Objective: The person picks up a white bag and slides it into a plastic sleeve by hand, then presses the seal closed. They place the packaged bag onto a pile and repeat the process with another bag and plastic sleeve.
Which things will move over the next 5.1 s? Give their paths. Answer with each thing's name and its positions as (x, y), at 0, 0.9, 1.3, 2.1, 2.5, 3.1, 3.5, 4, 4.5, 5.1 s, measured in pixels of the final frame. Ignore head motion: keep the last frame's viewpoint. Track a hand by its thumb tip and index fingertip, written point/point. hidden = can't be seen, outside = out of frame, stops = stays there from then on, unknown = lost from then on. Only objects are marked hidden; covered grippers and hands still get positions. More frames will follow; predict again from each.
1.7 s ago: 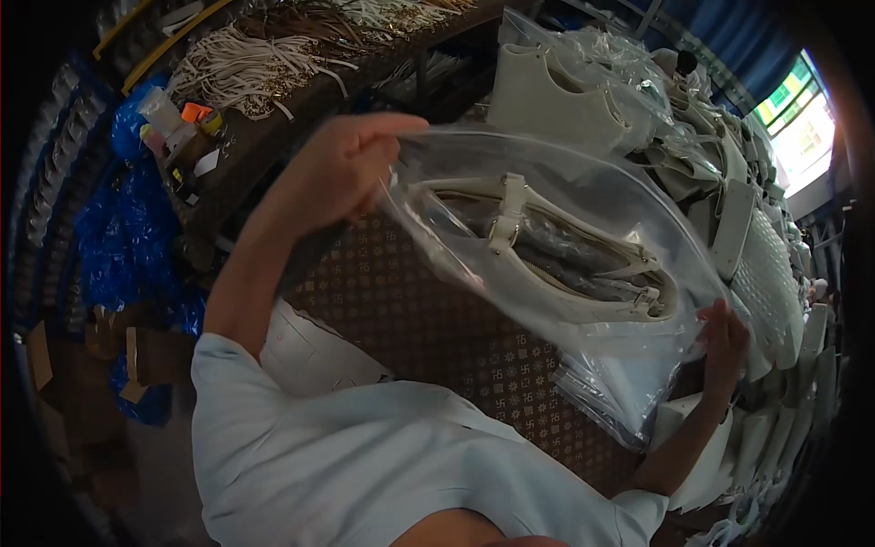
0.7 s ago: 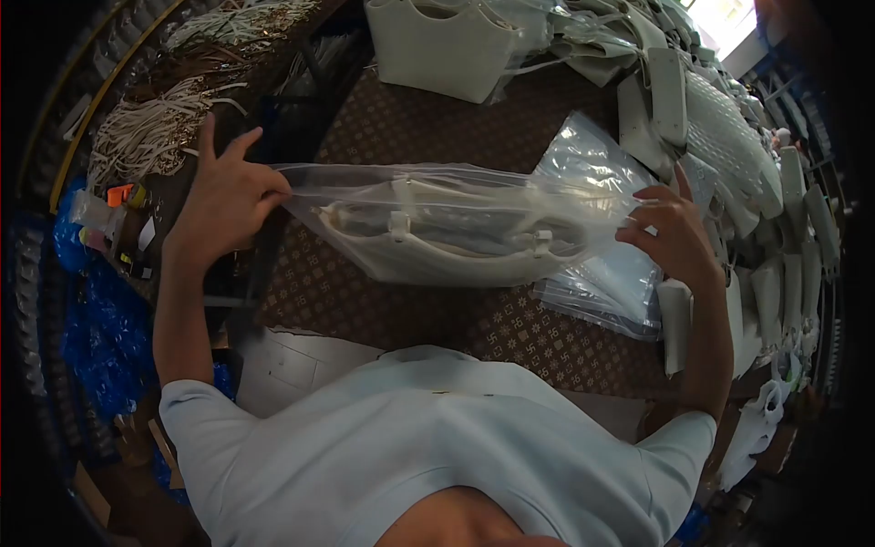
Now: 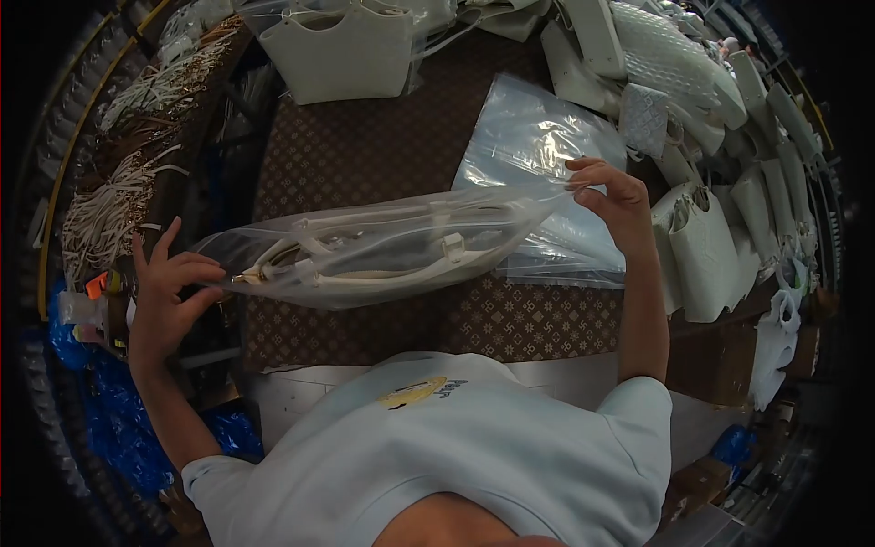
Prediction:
white handbag: (383, 257) (357, 252) (345, 254) (343, 263) (369, 256) (321, 291) (330, 291) (317, 273) (370, 288) (340, 93)
clear plastic sleeve: (383, 246) (356, 241) (342, 245) (356, 253) (369, 238) (324, 280) (333, 280) (321, 253) (374, 277) (336, 72)
left hand: (217, 294)/(220, 279) (560, 187)/(557, 184) (490, 197)/(485, 195) (248, 211)/(233, 179) (272, 250)/(249, 224) (283, 215)/(271, 165) (276, 220)/(268, 219) (195, 205)/(194, 206) (289, 294)/(273, 248) (280, 105)/(272, 107)
right hand: (575, 198)/(574, 182) (570, 189)/(579, 184) (575, 185)/(583, 185) (615, 177)/(575, 191) (369, 197)/(355, 221) (300, 232)/(309, 214) (316, 240)/(325, 226) (325, 221)/(332, 216) (493, 320)/(489, 286) (399, 85)/(405, 69)

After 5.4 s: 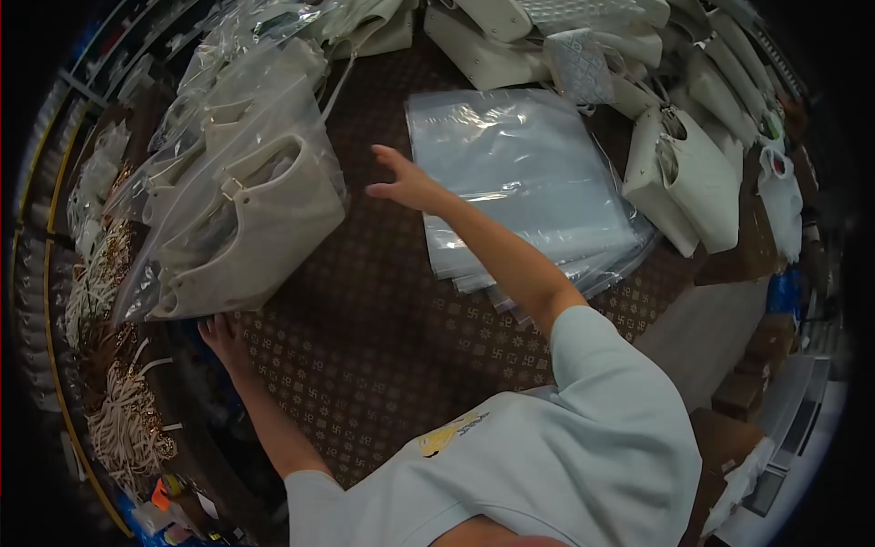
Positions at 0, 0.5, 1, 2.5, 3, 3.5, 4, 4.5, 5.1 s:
white handbag: (253, 232) (282, 275) (300, 260) (245, 211) (246, 221) stops
clear plastic sleeve: (235, 219) (274, 288) (310, 280) (230, 195) (238, 228) stops
white handbag: (700, 178) (700, 178) (700, 178) (700, 178) (706, 184) (664, 234) (410, 367) (436, 358) (456, 367)
left hand: (232, 322)/(212, 313) (311, 368)/(273, 371) (250, 344)/(245, 348) (255, 274)/(221, 266) (312, 358)/(279, 341) (348, 322)/(374, 315) (343, 443)/(343, 420) (350, 368)/(326, 358) (406, 346)/(367, 321)
right hand: (369, 193)/(376, 147) (664, 197)/(675, 160) (465, 275)/(436, 229) (444, 215)/(436, 170) (672, 186)/(671, 177) (699, 324)/(709, 331) (514, 325)/(517, 290) (506, 321)/(514, 300) (528, 253)/(531, 244)

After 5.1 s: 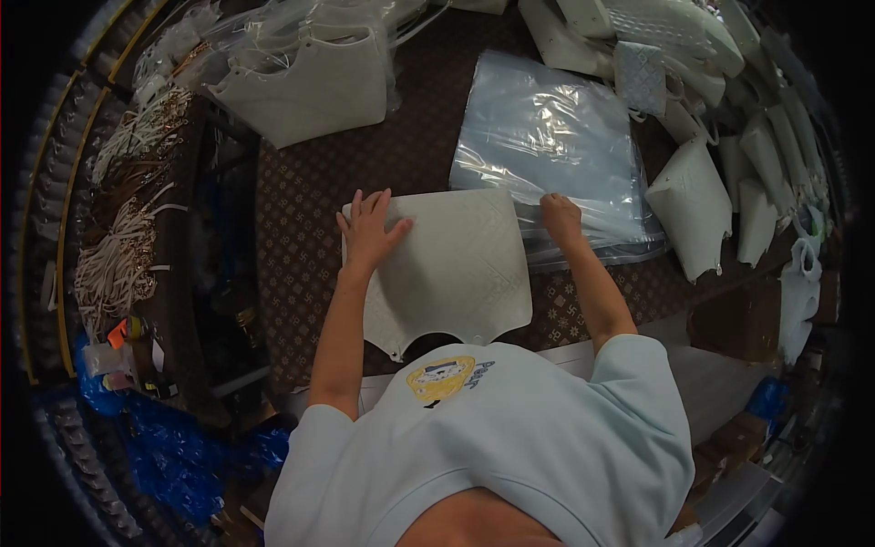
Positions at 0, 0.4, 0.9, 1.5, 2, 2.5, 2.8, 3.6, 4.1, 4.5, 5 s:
white handbag: (440, 267) (439, 273) (427, 272) (434, 275) (432, 276) (424, 276) stops
clear plastic sleeve: (547, 144) (538, 143) (420, 215) (415, 229) (405, 226) (395, 232) (395, 233) (384, 234) (373, 227) (384, 216) (398, 112)
left hand: (405, 225)/(380, 194) (391, 233)/(372, 206) (400, 326)/(388, 281) (439, 240)/(414, 201) (436, 230)/(405, 196) (446, 276)/(444, 258) (438, 268)/(443, 269) (426, 256)/(426, 252) (387, 267)/(384, 265) (296, 267)/(295, 275) (286, 208)/(292, 198)
right hand: (542, 205)/(547, 199) (549, 177)/(554, 181) (477, 323)/(478, 311) (522, 276)/(518, 277) (465, 273)/(462, 280) (456, 251)/(460, 259) (452, 257)/(460, 269) (456, 280)/(458, 290) (477, 244)/(479, 240) (546, 206)/(553, 199) (544, 146)/(531, 136)

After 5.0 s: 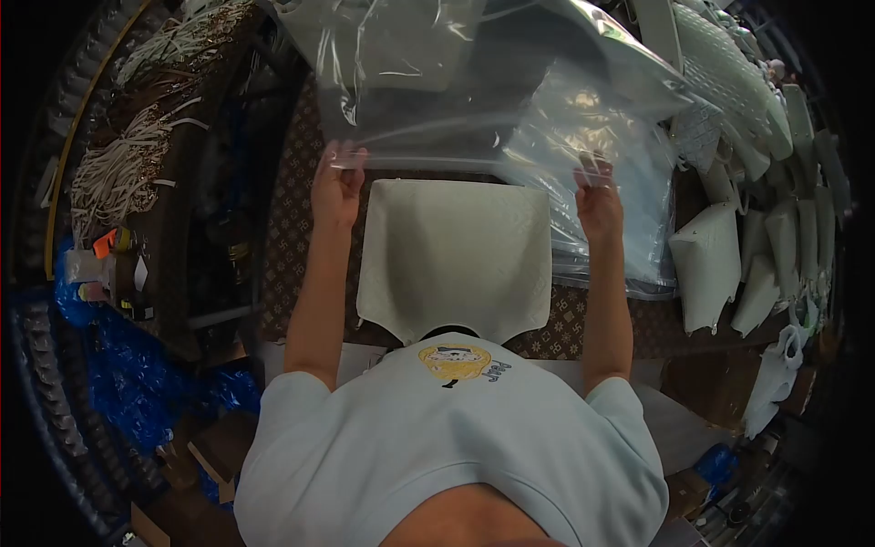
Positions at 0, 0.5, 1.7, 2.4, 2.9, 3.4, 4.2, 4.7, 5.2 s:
white handbag: (455, 257) (460, 253) (445, 233) (386, 291) (392, 281) (400, 287) (430, 292) stops
clear plastic sleeve: (485, 89) (454, 120) (443, 200) (412, 253) (410, 251) (409, 255) (424, 258) (429, 260) (404, 249)
left hand: (329, 150)/(335, 141) (363, 168)/(380, 185) (336, 261)/(342, 253) (196, 247)/(215, 212) (272, 329)/(262, 286) (225, 300)/(227, 285) (199, 287)/(197, 273) (193, 284)/(190, 270) (613, 245)/(612, 230)
right hand: (606, 168)/(594, 154) (555, 189)/(534, 195) (564, 260)/(556, 265) (655, 209)/(657, 219) (611, 275)/(619, 238) (609, 256)/(601, 222) (626, 233)/(640, 213) (616, 235)/(626, 231) (624, 237)/(633, 234)

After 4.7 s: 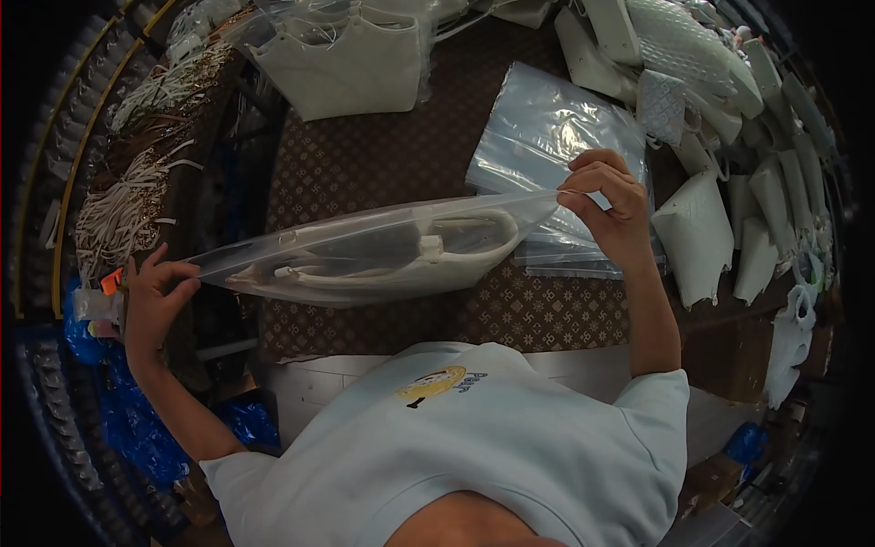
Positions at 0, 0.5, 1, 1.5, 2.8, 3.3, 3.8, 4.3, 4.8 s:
white handbag: (383, 256) (369, 257) (349, 262) (364, 272) (357, 297) (334, 290) (375, 272) (362, 174) (338, 106)
clear plastic sleeve: (383, 242) (364, 237) (341, 239) (375, 248) (367, 282) (343, 272) (383, 256) (370, 152) (327, 88)
left hand: (192, 288)/(190, 276) (551, 204)/(548, 191) (528, 192)/(520, 194) (246, 238)/(244, 242) (285, 217)/(281, 202) (222, 217)/(219, 215) (261, 262)/(245, 224) (274, 175)/(275, 177) (253, 136)/(253, 132)
right hand: (557, 198)/(566, 191) (566, 198)/(573, 192) (571, 193)/(580, 192) (584, 203)/(592, 210) (314, 220)/(321, 210) (309, 225)/(318, 221) (462, 225)/(445, 193) (461, 203)/(453, 182) (433, 109)/(456, 85)

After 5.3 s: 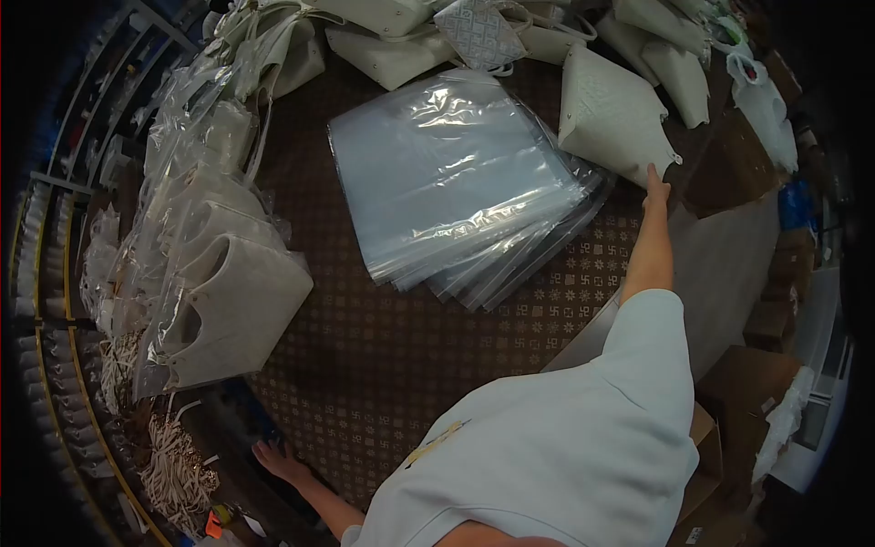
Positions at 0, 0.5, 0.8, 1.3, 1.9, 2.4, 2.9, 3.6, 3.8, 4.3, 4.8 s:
white handbag: (615, 116) (542, 121) (375, 339) (371, 375) (399, 381) (395, 392) (428, 421) (454, 378) (457, 374) (463, 396) (459, 430)
clear plastic sleeve: hidden hidden (430, 234) (430, 234) (421, 194) (416, 205) (363, 390) (463, 387) (464, 379) (439, 420) (436, 447)
left hand: (259, 449)/(252, 444) (321, 401)/(316, 378) (327, 397)/(333, 377) (297, 389)/(283, 386) (325, 367)/(312, 361) (322, 366)/(311, 359) (302, 398)/(297, 388) (432, 392)/(388, 388) (380, 345)/(347, 334) (416, 354)/(388, 340) (498, 418)/(478, 404)
right hand: (652, 165)/(662, 185) (590, 131)/(575, 137) (410, 427)/(409, 416) (397, 306)/(397, 269) (465, 228)/(459, 212) (456, 229)/(462, 226) (454, 378)/(451, 375) (531, 335)/(523, 332) (531, 322)/(527, 321) (513, 375)/(506, 377) (486, 389)/(490, 389)

